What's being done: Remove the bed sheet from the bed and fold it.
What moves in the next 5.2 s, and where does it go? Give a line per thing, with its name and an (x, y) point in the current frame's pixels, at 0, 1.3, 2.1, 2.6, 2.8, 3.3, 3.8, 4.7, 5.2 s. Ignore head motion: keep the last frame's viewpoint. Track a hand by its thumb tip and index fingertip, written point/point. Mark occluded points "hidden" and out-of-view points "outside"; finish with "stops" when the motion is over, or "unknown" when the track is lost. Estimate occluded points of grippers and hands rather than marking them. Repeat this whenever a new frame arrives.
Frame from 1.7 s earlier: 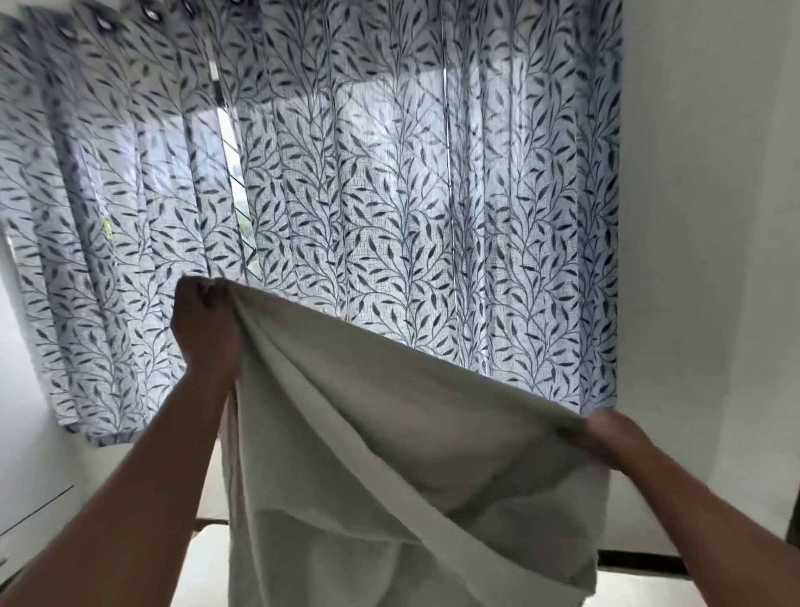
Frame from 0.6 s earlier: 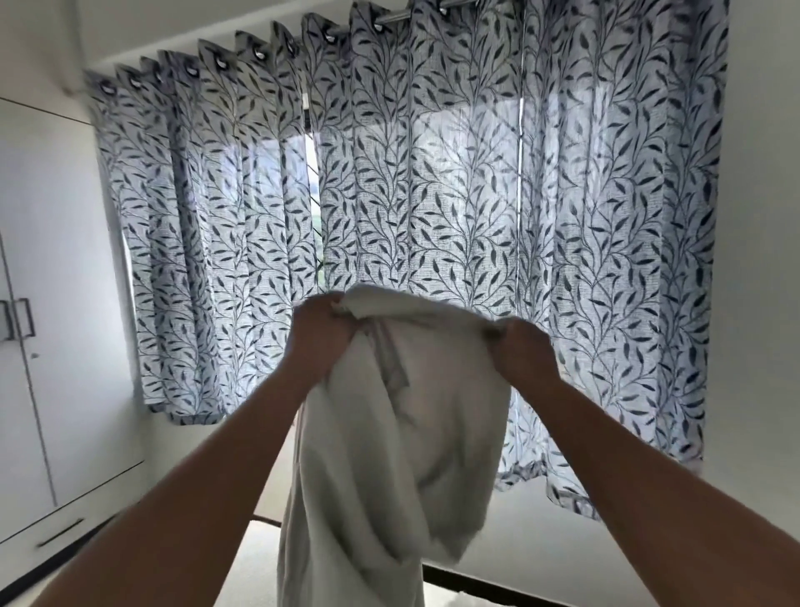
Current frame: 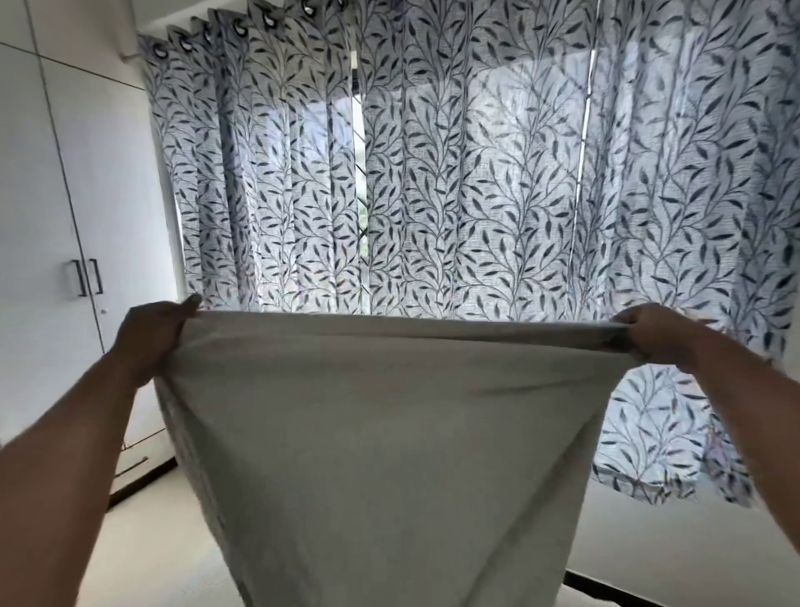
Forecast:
light grey bed sheet: (388, 451) (379, 441) (398, 421) (404, 453) (407, 452) (432, 458) (458, 457) (397, 372) (375, 414)
left hand: (204, 295)/(202, 318) (231, 292)/(236, 306) (215, 299)/(225, 304) (280, 329)/(279, 334) (325, 316)/(328, 320) (437, 264)/(453, 318) (416, 412)/(439, 378) (317, 210)/(321, 211) (292, 227)/(293, 250)
right hand: (605, 355)/(616, 350) (586, 295)/(579, 290) (612, 278)/(604, 290) (553, 317)/(555, 319) (507, 307)/(505, 305) (415, 337)/(418, 326) (477, 304)/(484, 308) (509, 233)/(500, 229) (474, 283)/(466, 279)

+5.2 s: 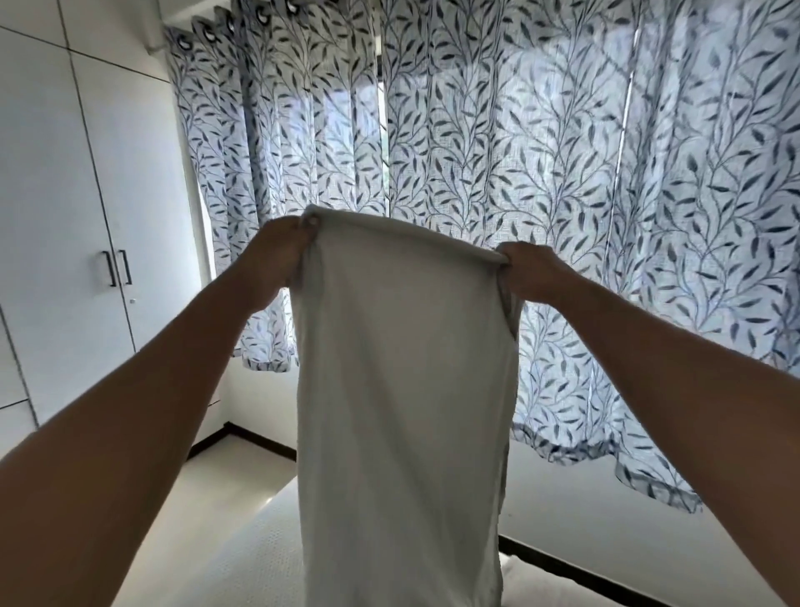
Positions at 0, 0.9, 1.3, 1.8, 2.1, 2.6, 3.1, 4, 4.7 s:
light grey bed sheet: (402, 413) outside outside outside outside outside (516, 584) (436, 530) (423, 589)
left hand: (319, 217)/(320, 241) (525, 491)/(504, 462) outside outside outside outside (346, 512)/(359, 501) (304, 433)/(306, 425) (278, 563)/(280, 556)
right hand: (508, 277)/(499, 272) (525, 476)/(529, 461) (697, 577)/(679, 561) outside outside/(570, 586) (620, 570)/(568, 525) (661, 529)/(629, 513) (654, 566)/(667, 565) outside

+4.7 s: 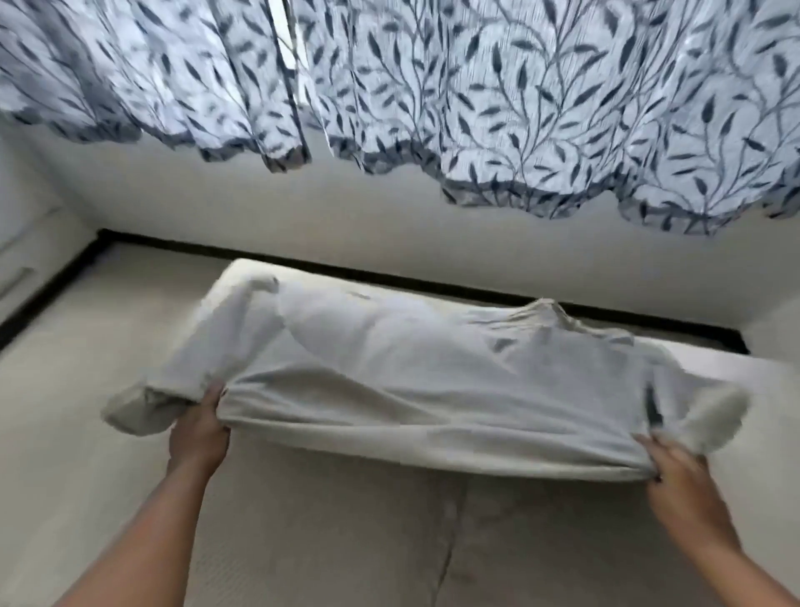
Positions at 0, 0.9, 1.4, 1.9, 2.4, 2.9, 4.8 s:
light grey bed sheet: (431, 382) (439, 410) (510, 441) (401, 394) (296, 395) (250, 377) (296, 403)
left hand: (230, 401)/(231, 387) (606, 537)/(584, 462) outside/(654, 570) (471, 385)/(465, 381) (332, 436)/(346, 413) (242, 389)/(247, 384) unknown
right hand: (665, 507)/(639, 454) (658, 435)/(649, 433) (786, 514)/(762, 487) (444, 422)/(440, 383) (330, 360)/(338, 393) (308, 316)/(311, 315) (347, 492)/(350, 486)

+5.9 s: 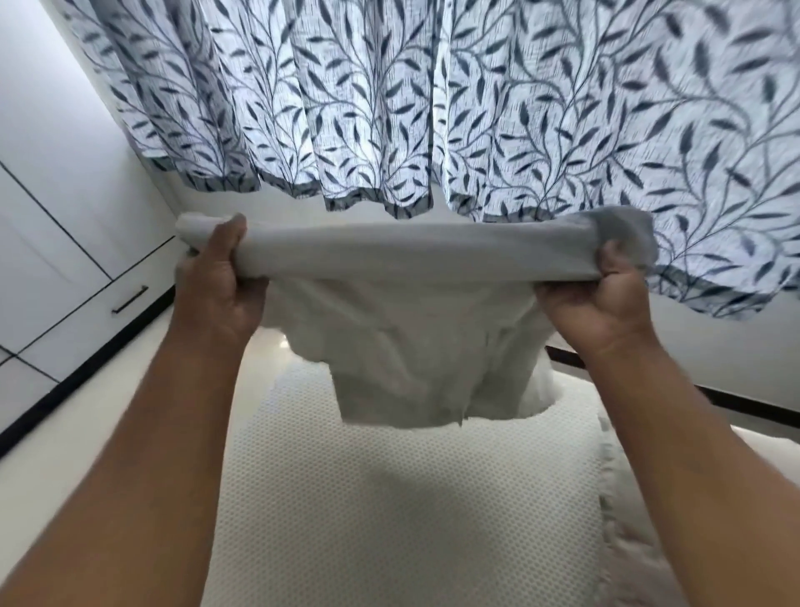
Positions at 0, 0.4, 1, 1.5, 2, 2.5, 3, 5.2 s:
light grey bed sheet: (419, 313) (443, 417) (434, 532) (422, 534) (423, 467) (419, 469) (416, 496) (510, 519)
left hand: (249, 219)/(240, 222) (301, 482)/(281, 467) outside (262, 598)/(260, 588) (332, 445)/(305, 449) (335, 599)/(329, 521) (356, 562)/(364, 558) (478, 520)/(432, 528)
right hand: (599, 237)/(560, 226) (580, 462)/(569, 458) outside (553, 582)/(563, 567) (498, 425)/(497, 432) (482, 589)/(486, 515) (483, 563)/(480, 561) (476, 571)/(466, 569)

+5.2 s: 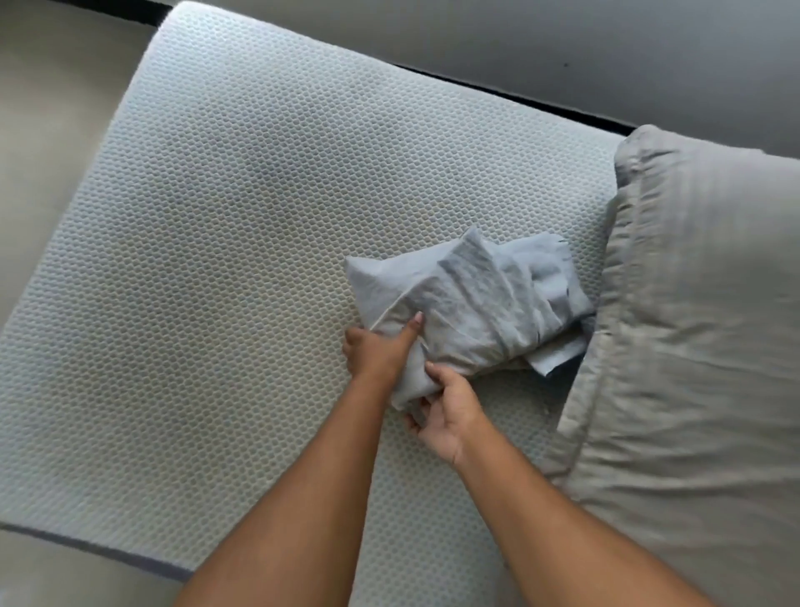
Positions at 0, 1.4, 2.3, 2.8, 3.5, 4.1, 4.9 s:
light grey bed sheet: (469, 310) outside hidden hidden hidden hidden hidden
left hand: (424, 315)/(365, 330) outside unknown

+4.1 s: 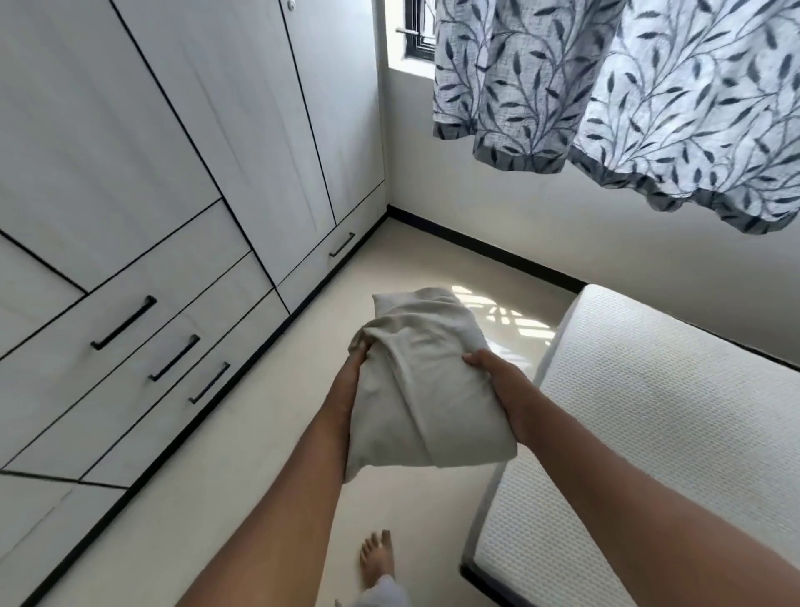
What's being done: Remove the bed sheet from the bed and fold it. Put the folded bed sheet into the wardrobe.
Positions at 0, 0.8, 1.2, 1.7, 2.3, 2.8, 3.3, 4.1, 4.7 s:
light grey bed sheet: (425, 386) (364, 227) (376, 124) (325, 56) (306, 33) (321, 25) (333, 19) outside outside
wardrobe door with black handle: (344, 88) (344, 88) (344, 88) (344, 88) outside outside outside outside outside
left hand: (376, 339)/(399, 347) (345, 198)/(351, 216) (355, 99)/(360, 126) (300, 25)/(304, 57) outside/(272, 27) (291, 1)/(291, 15) outside/(305, 10) outside outside
right hand: (462, 359)/(452, 371) (386, 199)/(384, 218) (390, 91)/(389, 107) outside outside outside outside outside outside

